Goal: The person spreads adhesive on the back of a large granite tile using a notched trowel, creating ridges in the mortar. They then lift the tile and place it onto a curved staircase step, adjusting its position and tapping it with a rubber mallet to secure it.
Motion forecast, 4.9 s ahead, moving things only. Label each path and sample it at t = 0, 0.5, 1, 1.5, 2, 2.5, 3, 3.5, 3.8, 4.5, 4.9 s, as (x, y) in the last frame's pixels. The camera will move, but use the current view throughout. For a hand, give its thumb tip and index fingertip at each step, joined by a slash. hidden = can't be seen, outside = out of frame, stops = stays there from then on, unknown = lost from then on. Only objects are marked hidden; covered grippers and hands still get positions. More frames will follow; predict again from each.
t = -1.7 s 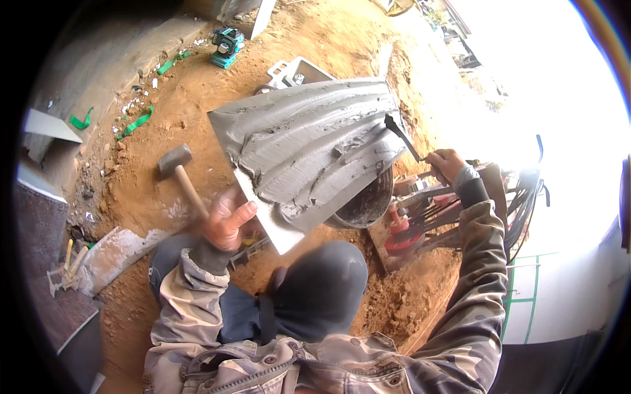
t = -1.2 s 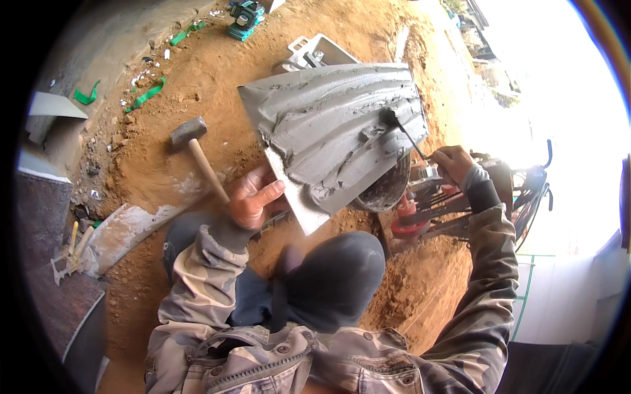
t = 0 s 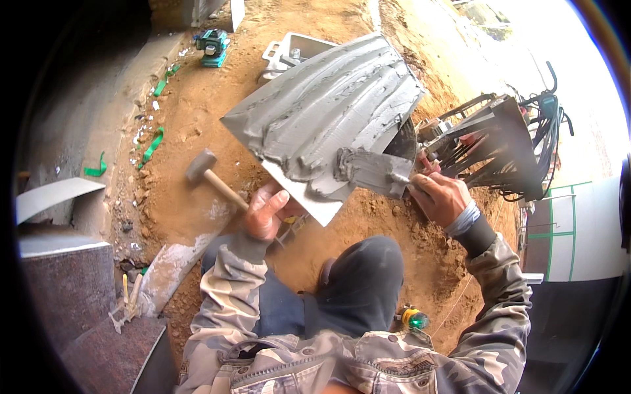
metal trowel with dark handle: (386, 174) (430, 109) (416, 108) (365, 204) (353, 222) (334, 224) (308, 201) (265, 224) (301, 209) (295, 207) (259, 242)
left hand: (283, 194)/(295, 174) (282, 199)/(289, 177) (287, 196)/(298, 180) (292, 193)/(303, 176) (258, 171)/(279, 166) (247, 160)/(270, 155) (205, 163)/(231, 153) (187, 170)/(214, 158) (181, 174)/(210, 159) (179, 173)/(210, 159) (187, 169)/(215, 158)
right hand: (418, 192)/(417, 182) (445, 123)/(449, 120) (440, 129)/(440, 137) (401, 221)/(399, 221) (381, 254)/(385, 244) (359, 265)/(361, 253) (295, 246)/(302, 241) (270, 272)/(276, 264) (293, 251)/(297, 247) (283, 256)/(291, 251) (271, 288)/(277, 280)

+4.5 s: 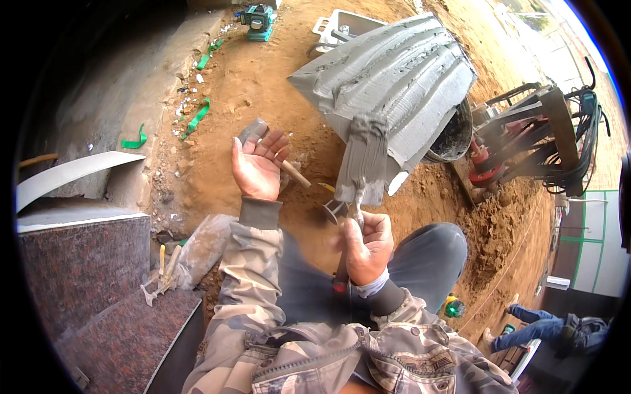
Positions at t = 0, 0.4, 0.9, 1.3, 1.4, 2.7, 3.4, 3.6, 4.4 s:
large granite tile with mortar-coated back: (388, 91) (388, 91) (395, 96) (399, 105) (402, 107) (393, 102) (391, 100) stops
metal trowel with dark handle: (362, 175) (322, 210) (470, 158) (392, 184) (395, 191) (457, 177) (433, 115) (409, 116) (397, 94)
left hand: (233, 139)/(267, 126) (241, 135)/(271, 125) (326, 141)/(356, 146) (321, 149)/(368, 159) (319, 149)/(368, 159) (316, 146)/(356, 152) (301, 144)/(344, 148) (303, 143)/(345, 148) (298, 141)/(339, 144)
right hand: (346, 226)/(354, 221) (332, 259)/(338, 251) (455, 206)/(452, 194) (399, 206)/(401, 201) (403, 212)/(405, 207) (478, 204)/(481, 197) (456, 126)/(453, 113) (449, 119)/(446, 106) (442, 98)/(439, 86)

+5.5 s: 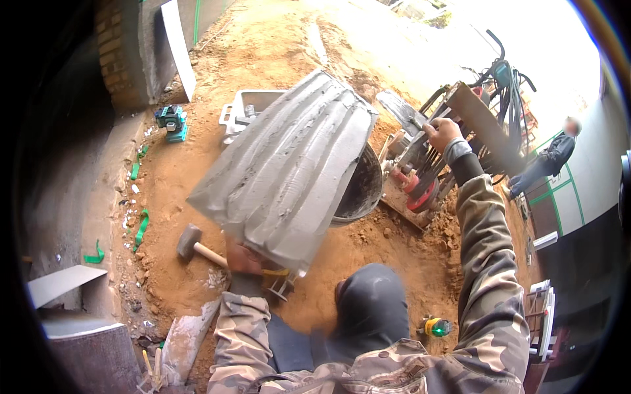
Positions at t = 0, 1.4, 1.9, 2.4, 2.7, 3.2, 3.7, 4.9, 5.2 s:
large granite tile with mortar-coated back: (291, 169) (287, 164) (300, 159) (306, 162) (306, 159) (304, 162) (304, 160) (307, 162) (302, 166)
metal trowel with dark handle: (407, 116) (381, 130) (377, 137) (360, 123) (353, 131) (355, 105) (340, 100) (342, 77) (328, 66)
left hand: (226, 226)/(247, 217) (267, 284)/(268, 274) (330, 277)/(332, 273) (363, 262)/(366, 260) stops
right hand: (422, 126)/(429, 130) (391, 153)/(389, 151) (390, 158)/(388, 156) (379, 139)/(378, 133) (375, 140)/(373, 134) (371, 115)/(371, 113) (354, 113)/(351, 116) (357, 78)/(361, 78) (341, 66)/(349, 71)

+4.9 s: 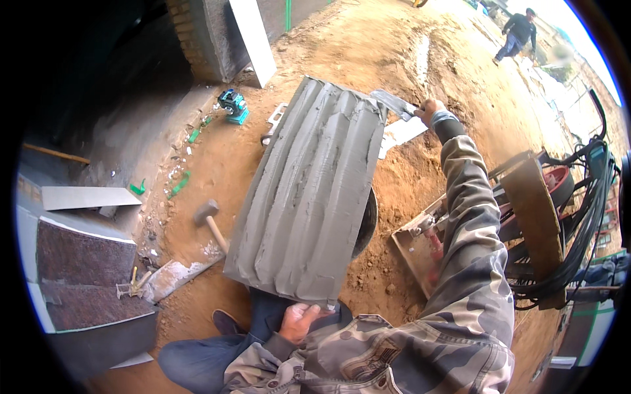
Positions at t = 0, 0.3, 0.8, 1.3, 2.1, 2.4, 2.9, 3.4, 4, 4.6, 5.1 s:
large granite tile with mortar-coated back: (310, 192) (306, 194) (310, 195) (310, 195) (309, 192) (306, 192) (307, 192) (309, 194) (307, 195) (311, 196) (303, 205)
metal trowel with dark handle: (399, 106) (381, 90) (333, 82) (313, 94) (415, 141) (411, 147) (351, 87) (387, 100) (386, 92) (362, 83) (379, 90)
right hand: (416, 111)/(423, 112) (396, 93)/(406, 101) (347, 80)/(359, 80) (336, 79)/(345, 81) (421, 159)/(421, 170) (426, 168)/(424, 172) (370, 95)/(375, 92) (407, 108)/(412, 105) (408, 94)/(415, 99) (380, 88)/(385, 85) (403, 102)/(404, 110)

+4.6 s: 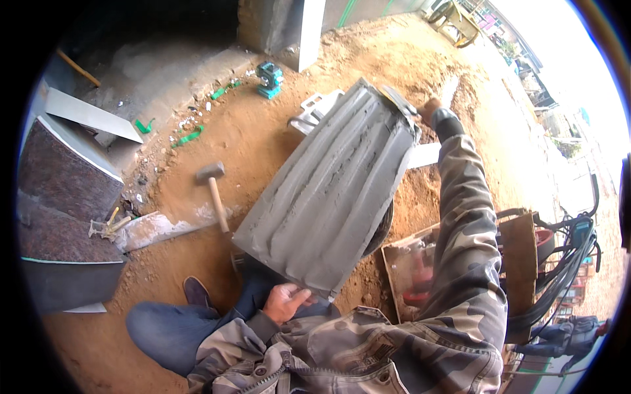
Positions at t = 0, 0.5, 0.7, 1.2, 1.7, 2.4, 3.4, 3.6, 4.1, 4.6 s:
large granite tile with mortar-coated back: (330, 189) (322, 195) (326, 199) (325, 200) (326, 200) (322, 188) (314, 179) (317, 174) (321, 177) (292, 134)
metal trowel with dark handle: (402, 103) (424, 117) (437, 165) (413, 238) (410, 236) (399, 274) (365, 290) hidden hidden hidden
left hand: (305, 294)/(308, 294) (306, 293)/(307, 297) (303, 294)/(307, 297) (277, 280)/(286, 277) (267, 270)/(277, 265) (222, 238)/(236, 235) (182, 193)/(203, 183) (203, 186)/(213, 179) (195, 192)/(217, 173) (122, 218)/(138, 170)
right hand: (416, 114)/(420, 113) (438, 134)/(436, 141) (441, 190)/(434, 190) (416, 244)/(411, 244) (408, 253)/(403, 253) (395, 289)/(393, 288) (431, 170)/(418, 158) (417, 157)/(406, 152) (403, 140)/(389, 139) (381, 114)/(364, 114)

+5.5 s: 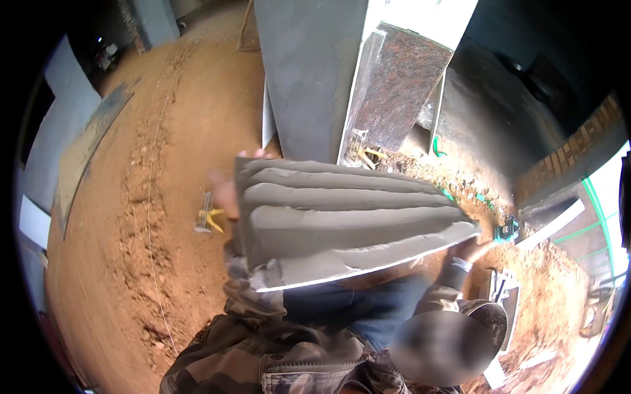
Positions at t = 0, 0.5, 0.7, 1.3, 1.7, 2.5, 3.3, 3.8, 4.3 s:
large granite tile with mortar-coated back: (345, 219) (258, 162) (248, 144) (282, 105) (289, 106) (305, 92) (301, 88) (303, 90) (301, 101)
left hand: (216, 175)/(253, 153) (162, 113)/(183, 99) (178, 77)/(195, 79) (251, 29)/(254, 38) (261, 34)/(265, 41) (282, 42)/(274, 41) (286, 53)/(256, 39) (281, 50)/(269, 46) (282, 62)/(260, 50)
right hand: (499, 245)/(480, 219) (392, 202)/(369, 190) (370, 194)/(348, 186) (340, 176)/(320, 174) (345, 172)/(326, 172) (345, 174)/(325, 175) (346, 171)/(325, 177) (327, 163)/(325, 167) (327, 160)/(326, 165)

